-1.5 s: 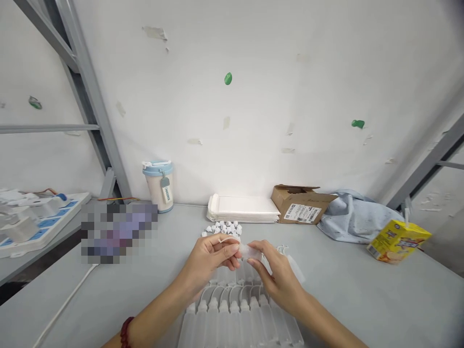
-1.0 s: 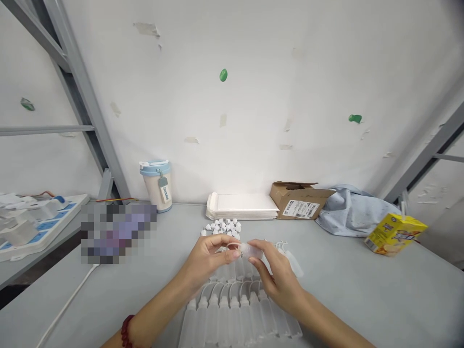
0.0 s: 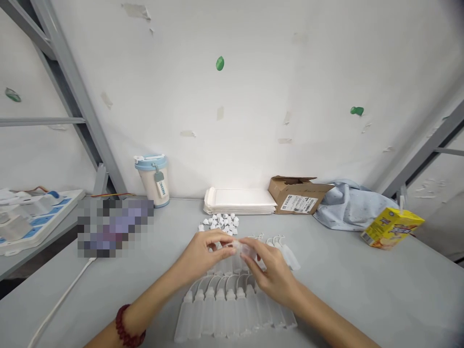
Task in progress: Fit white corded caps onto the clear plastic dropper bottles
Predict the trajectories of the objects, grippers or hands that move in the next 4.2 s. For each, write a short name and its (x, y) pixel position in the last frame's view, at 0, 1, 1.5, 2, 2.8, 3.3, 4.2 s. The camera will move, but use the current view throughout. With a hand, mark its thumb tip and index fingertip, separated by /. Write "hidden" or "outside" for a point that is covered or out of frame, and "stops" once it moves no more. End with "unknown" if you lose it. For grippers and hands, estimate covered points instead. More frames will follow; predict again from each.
clear plastic dropper bottle: (245, 249) (259, 227) (248, 243) (245, 250) (248, 251) (249, 248) (252, 246)
small white cap: hidden (229, 229) (235, 238) (236, 247) (238, 249) (241, 247) (243, 244)
left hand: (235, 246)/(238, 245) (228, 235)/(231, 233) (239, 243)/(239, 240) (240, 243)/(230, 261) (242, 256)/(237, 253) (247, 250)/(242, 261) (246, 246)/(248, 249)
right hand: (246, 255)/(238, 241) (260, 229)/(256, 224) (250, 245)/(245, 240) (252, 247)/(248, 248) (253, 241)/(252, 246) (253, 243)/(253, 246) (255, 242)/(250, 243)

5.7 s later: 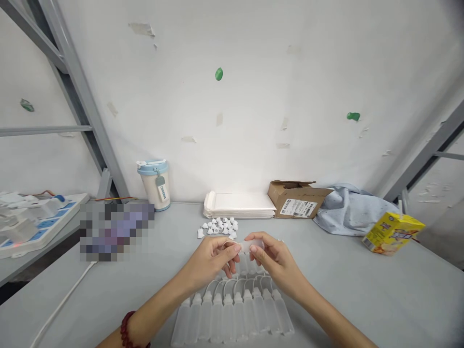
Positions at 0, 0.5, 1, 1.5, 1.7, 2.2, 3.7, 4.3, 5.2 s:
clear plastic dropper bottle: (252, 247) (254, 249) (252, 250) (253, 249) (254, 250) (253, 252) (271, 224) (271, 222) (270, 220)
clear plastic dropper bottle: (291, 262) (291, 262) (291, 262) (291, 262) (291, 262) (291, 262) (291, 262) (291, 262) (299, 243)
small white cap: (241, 247) (242, 250) (244, 250) (244, 251) (245, 252) (240, 255) (264, 222) stops
small white cap: hidden hidden hidden hidden hidden (200, 233) (200, 235) (198, 238) (212, 233)
left hand: (243, 245)/(240, 261) (241, 254)/(241, 264) (242, 249)/(238, 262) (241, 246)/(237, 256) (245, 253)/(244, 261) (243, 248)/(242, 276) (198, 237)/(202, 235) (195, 240)/(197, 241) (214, 233)/(212, 234)
right hand: (250, 245)/(244, 242) (251, 246)/(249, 258) (250, 246)/(248, 258) (253, 242)/(251, 255) (251, 247)/(248, 259) (250, 252)/(245, 254) (275, 226)/(267, 219) (283, 225)/(277, 227) (297, 244)/(302, 248)

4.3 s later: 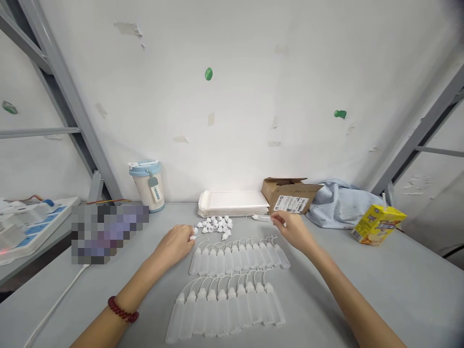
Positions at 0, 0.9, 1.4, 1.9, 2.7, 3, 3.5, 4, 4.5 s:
clear plastic dropper bottle: (282, 257) (288, 237) (237, 251) (237, 254) (238, 259) (240, 255) (243, 240) (241, 242) (242, 244)
small white cap: (193, 237) (206, 231) (227, 235) (230, 238) (229, 244) (229, 243) (230, 239) (231, 242) (230, 246)
left hand: (190, 239)/(192, 240) (208, 231)/(206, 232) (229, 235)/(232, 237) (233, 240)/(234, 245) (232, 241)/(231, 251) (232, 245)/(232, 247) (231, 240)/(234, 247) (232, 247)/(236, 245) (235, 247)/(233, 264)
right hand: (276, 220)/(271, 223) (290, 239)/(294, 242) (240, 262)/(234, 266) (237, 260)/(233, 269) (241, 253)/(229, 264) (243, 245)/(244, 265) (244, 236)/(239, 240) (249, 232)/(260, 251) (246, 238)/(242, 248)

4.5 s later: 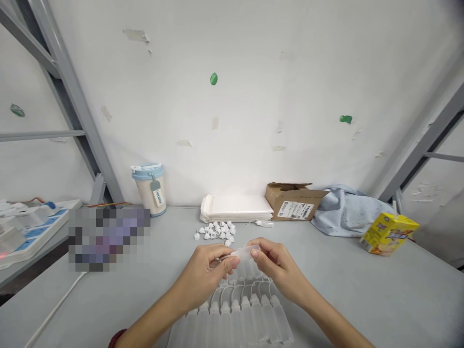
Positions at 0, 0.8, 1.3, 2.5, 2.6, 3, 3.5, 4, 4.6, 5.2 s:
clear plastic dropper bottle: (246, 253) (247, 254) (251, 256) (271, 232) (271, 231) (269, 233) (271, 229) (274, 235) (272, 231) (272, 231)
clear plastic dropper bottle: (278, 264) (278, 264) (278, 264) (278, 264) (278, 264) (278, 264) (278, 264) (278, 264) (282, 257) (251, 259)
small white cap: (234, 256) (239, 257) (241, 260) (262, 230) (262, 230) (261, 235) (263, 226) (265, 232) (263, 228) (263, 228)
small white cap: hidden hidden (198, 236) (198, 239) (198, 240) (198, 241) (198, 241) (197, 241) (206, 236) (238, 254)
left hand: (239, 256)/(237, 275) (241, 256)/(242, 267) (243, 258)/(236, 279) (196, 240)/(204, 239) (197, 240)/(204, 240) (195, 240)/(205, 240) (195, 240)/(204, 240) (193, 241)/(202, 239) (205, 239)/(208, 237) (240, 258)/(239, 257)
right hand: (251, 248)/(246, 258) (253, 242)/(262, 264) (249, 248)/(245, 257) (269, 231)/(273, 230) (270, 232)/(272, 229) (269, 234)/(264, 236) (269, 231)/(263, 236) (279, 225)/(274, 230) (286, 258)/(296, 261) (247, 258)/(248, 257)

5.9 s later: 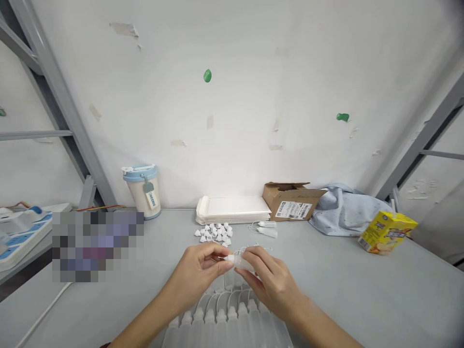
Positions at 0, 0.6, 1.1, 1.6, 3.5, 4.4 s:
clear plastic dropper bottle: (245, 264) (244, 266) (247, 259) (247, 265) outside (238, 246)
small white cap: (231, 258) (231, 262) (233, 255) (233, 262) hidden (225, 247)
left hand: (233, 261)/(234, 261) (234, 263)/(227, 278) (226, 247)/(220, 266) (235, 265)/(238, 269) outside (223, 250)/(228, 249)
right hand: (244, 268)/(241, 259) (242, 272)/(239, 263) (246, 262)/(246, 259) (249, 263)/(249, 264) (248, 344)/outside (244, 239)/(245, 244)

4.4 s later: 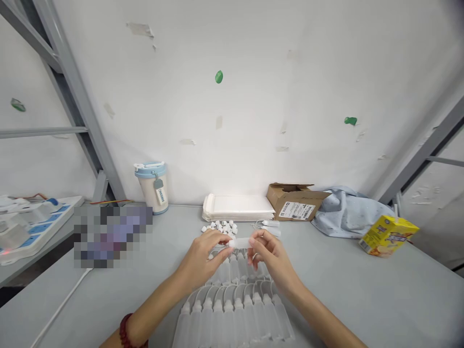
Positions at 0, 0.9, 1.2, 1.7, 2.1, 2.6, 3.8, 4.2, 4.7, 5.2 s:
clear plastic dropper bottle: (244, 244) (243, 247) (242, 250) (241, 252) (242, 250) (268, 230) (273, 232) stops
clear plastic dropper bottle: hidden hidden hidden hidden hidden (272, 264) (272, 264) (272, 264) (273, 262) (255, 254)
small white cap: (232, 244) (231, 244) (232, 248) (230, 253) (230, 249) (260, 230) (265, 231) stops
small white cap: hidden hidden hidden hidden (204, 231) (204, 231) (199, 240) (197, 240) (203, 231) (231, 246)
left hand: (230, 246)/(234, 245) (228, 236)/(226, 231) (231, 241)/(234, 251) (234, 251)/(229, 269) (229, 249)/(232, 253) (203, 234)/(208, 232) (201, 239)/(203, 240) (197, 240)/(197, 242) (205, 233)/(202, 236) (232, 243)/(232, 247)
right hand: (250, 236)/(251, 242) (251, 255)/(243, 244) (249, 256)/(242, 245) (249, 251)/(241, 250) (248, 245)/(243, 250) (273, 228)/(269, 227) (277, 235)/(276, 231) (277, 253)/(284, 261) (274, 256)/(286, 267) (252, 244)/(255, 258)

